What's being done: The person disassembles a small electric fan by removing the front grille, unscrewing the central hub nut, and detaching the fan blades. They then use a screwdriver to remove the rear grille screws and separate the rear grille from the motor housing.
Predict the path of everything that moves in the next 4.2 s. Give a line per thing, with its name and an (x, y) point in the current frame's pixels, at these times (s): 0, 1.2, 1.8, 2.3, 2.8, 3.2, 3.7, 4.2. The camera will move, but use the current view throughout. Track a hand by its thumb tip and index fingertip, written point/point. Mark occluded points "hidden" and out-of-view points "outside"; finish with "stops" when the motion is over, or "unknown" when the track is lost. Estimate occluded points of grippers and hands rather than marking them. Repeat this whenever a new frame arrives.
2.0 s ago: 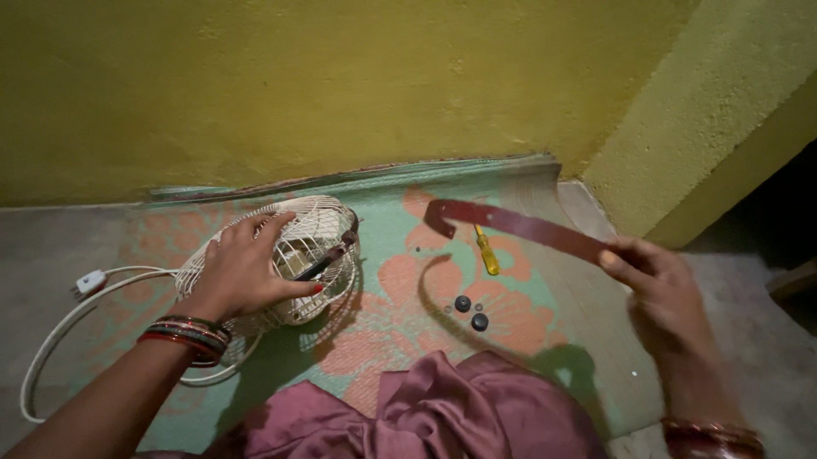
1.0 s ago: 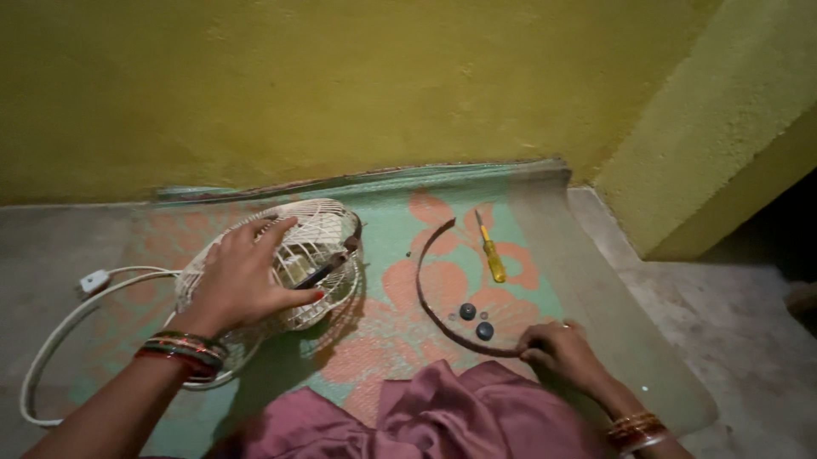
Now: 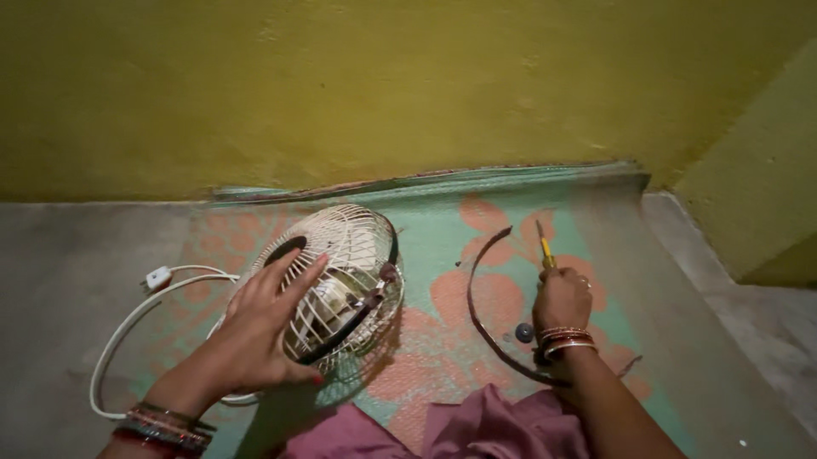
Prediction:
small white electric fan: (319, 291) (385, 370) (372, 351) (342, 344) (335, 346) (336, 344) (333, 342) (307, 395)
yellow screwdriver: (546, 252) (537, 319) (527, 360) (481, 340) (449, 303) (438, 281) (445, 278) (460, 307)
round white front grille: (317, 242) (396, 301) (382, 278) (329, 277) (324, 276) (325, 273) (324, 272) (324, 344)
black grille rim band: (347, 326) (449, 354) (382, 329) (327, 315) (334, 323) (332, 329) (322, 329) (332, 414)
left hand: (322, 385)/(329, 254) (442, 388)/(410, 283) (415, 329)/(391, 252) (367, 299)/(353, 247) (370, 303)/(345, 245) (370, 306)/(344, 246) (361, 304)/(347, 243) outside/(333, 333)
right hand: (544, 283)/(545, 278) (535, 322)/(520, 302) (524, 365)/(510, 347) (517, 331)/(495, 317) (508, 299)/(493, 290) (492, 283)/(485, 277) (503, 279)/(491, 273) (459, 311)/(455, 322)

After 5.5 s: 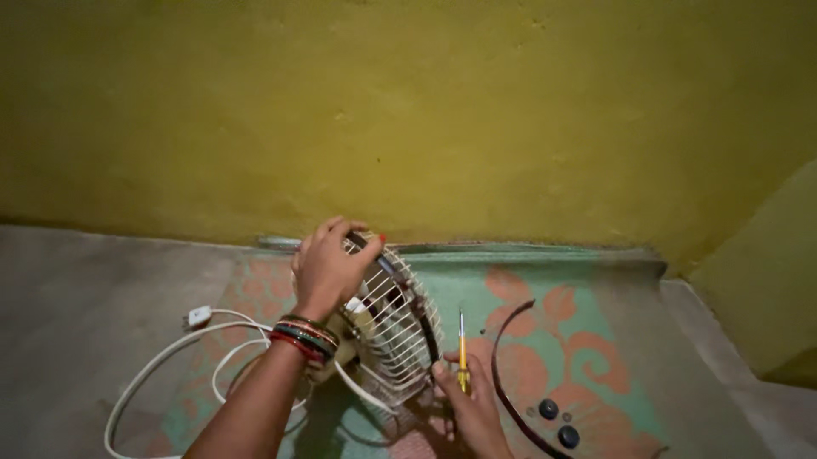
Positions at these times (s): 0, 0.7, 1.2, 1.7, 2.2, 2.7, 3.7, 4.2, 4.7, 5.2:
small white electric fan: (373, 325) (371, 348) (363, 325) (385, 312) (401, 298) (400, 304) (402, 308) stops
yellow screwdriver: (462, 357) (459, 356) (446, 313) (508, 294) (462, 261) (439, 237) (444, 238) (440, 236) (452, 240) (474, 246)
round white front grille: (415, 306) (399, 326) (392, 297) (424, 300) (436, 290) (434, 299) (442, 307) (446, 311) (451, 336) (461, 313)
black grille rim band: (419, 310) (387, 357) (390, 320) (410, 312) (425, 293) (420, 301) (428, 303) (434, 305) (443, 323) (450, 311)
left hand: (378, 240)/(359, 228) (338, 251)/(330, 234) (374, 274)/(305, 226) (394, 241)/(343, 212) (423, 213)/(380, 193) (416, 231)/(384, 205) (429, 239)/(387, 204) (434, 242)/(392, 204) (449, 253)/(408, 212) (461, 259)/(422, 214)
right hand: (436, 360)/(442, 357) (456, 360)/(445, 356) (436, 303)/(427, 306) (508, 275)/(488, 276) (468, 258)/(455, 240) (446, 246)/(440, 231) (448, 251)/(449, 235) (452, 252)/(453, 238) (461, 265)/(465, 237) (487, 253)/(496, 271)

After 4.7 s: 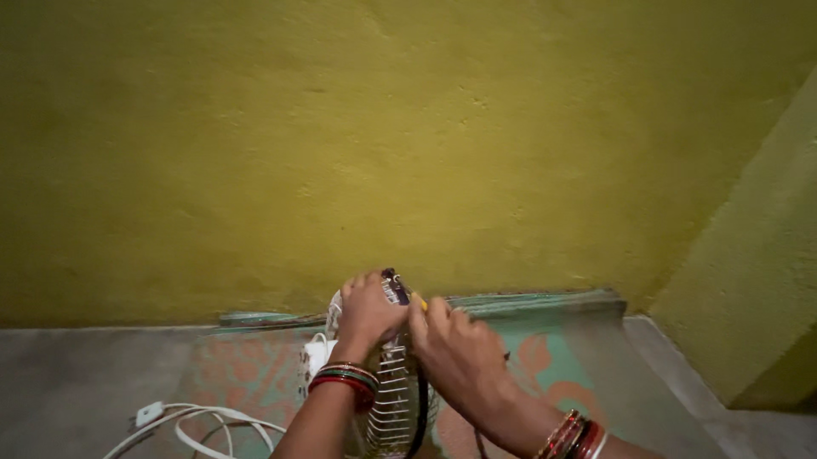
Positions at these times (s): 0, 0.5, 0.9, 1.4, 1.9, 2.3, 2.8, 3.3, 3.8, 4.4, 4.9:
yellow screwdriver: (421, 303) (442, 306) (469, 332) (445, 319) (437, 311) (445, 321) (441, 314) (442, 306) (446, 313) (430, 319) (424, 316)
round white front grille: (430, 398) (437, 372) (441, 374) (441, 378) (437, 391) (440, 379) (441, 376) (443, 388) (443, 387) (428, 380) (427, 377)
black grille rim band: (421, 385) (427, 372) (430, 372) (431, 374) (429, 381) (428, 375) (431, 373) (433, 378) (433, 377) (416, 372) (415, 369)
left hand: (420, 313)/(377, 276) (432, 318)/(391, 277) (434, 320)/(395, 277) (438, 324)/(394, 279) (443, 324)/(393, 282) (435, 328)/(394, 280) (439, 325)/(393, 277) (444, 321)/(399, 277) (436, 327)/(421, 281) (414, 320)/(397, 274) (409, 320)/(392, 275)
right hand: (432, 327)/(433, 300) (455, 311)/(466, 328) (464, 318)/(455, 336) (447, 335)/(451, 336) (459, 335)/(451, 309) (454, 334)/(455, 357) (446, 318)/(447, 330) (462, 329)/(471, 322) (458, 337)/(468, 332) (430, 332)/(437, 320) (425, 329)/(435, 315)

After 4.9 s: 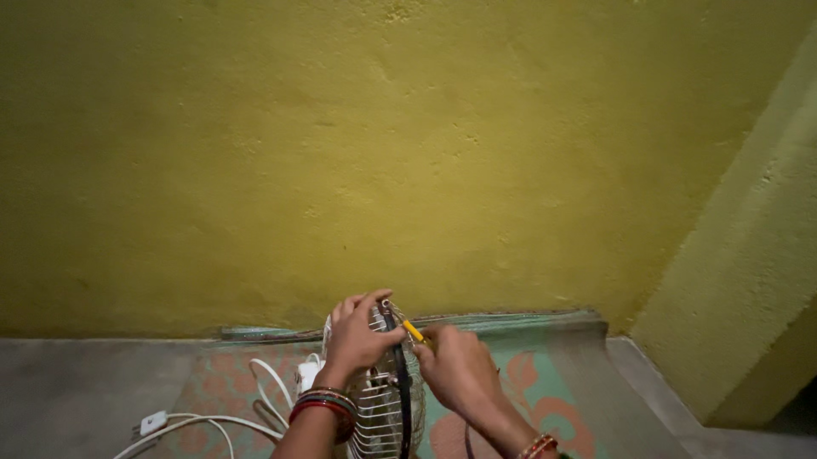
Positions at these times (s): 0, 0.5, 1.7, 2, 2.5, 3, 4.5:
yellow screwdriver: (415, 333) (409, 334) (418, 331) (426, 327) (441, 333) (439, 349) (468, 346)
round white front grille: (416, 393) (415, 392) (427, 423) (432, 417) (435, 401) (434, 399) (435, 406)
black grille rim band: (405, 385) (401, 382) (419, 404) (423, 404) (424, 391) stops
left hand: (400, 336)/(384, 293) (398, 340)/(385, 294) (428, 346)/(393, 290) (435, 349)/(396, 293) (430, 356)/(397, 296) (431, 358)/(402, 310) (446, 358)/(422, 306)
right hand: (416, 345)/(425, 332) (412, 344)/(416, 344) (434, 361)/(434, 339) (440, 343)/(446, 336) (451, 345)/(463, 343) (440, 355)/(444, 364) (454, 352)/(459, 337)

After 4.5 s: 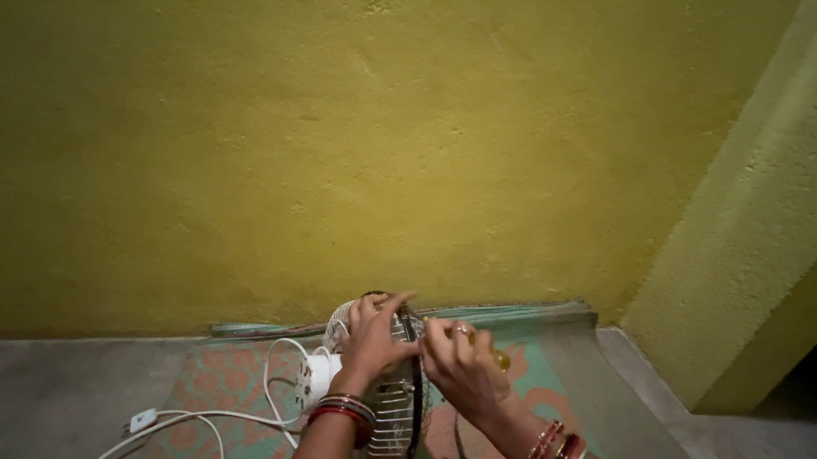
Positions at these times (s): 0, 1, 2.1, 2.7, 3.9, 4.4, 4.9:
small white electric fan: (375, 382) (367, 382) (358, 379) (361, 382) (326, 396) (311, 416) (278, 431)
yellow screwdriver: (457, 335) (422, 350) (407, 354) (411, 357) (422, 378) (463, 407) (528, 417)
round white front grille: (425, 395) (411, 398) hidden hidden (408, 370) stops
black grille rim band: (417, 385) (402, 385) (390, 372) (394, 334) (377, 395) outside outside
left hand: (435, 348)/(411, 297) (407, 348)/(389, 282) (397, 352)/(373, 291) (399, 353)/(384, 294) (341, 349)/(326, 311) (295, 381)/(282, 340) (227, 431)/(206, 385)
right hand: (444, 342)/(447, 327) (435, 351)/(412, 360) (417, 356)/(398, 362) (419, 358)/(399, 358) (421, 395)/(432, 390) (467, 429)/(470, 428) (529, 433)/(535, 426)

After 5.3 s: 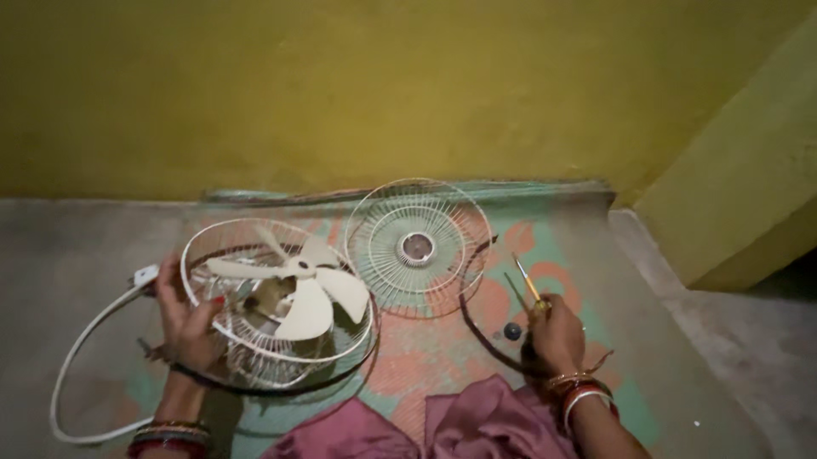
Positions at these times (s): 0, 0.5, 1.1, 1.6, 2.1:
yellow screwdriver: (534, 292) (525, 298) (508, 308) (525, 324) (525, 324)
black grille rim band: (274, 391) (286, 390) (291, 389) (291, 392) (285, 391)
left hand: (213, 301)/(180, 255) (216, 294)/(185, 269) stops
right hand: (535, 311)/(544, 298) (533, 316)/(538, 306) (515, 319)/(524, 307) (426, 295)/(425, 309) (440, 283)/(427, 292)

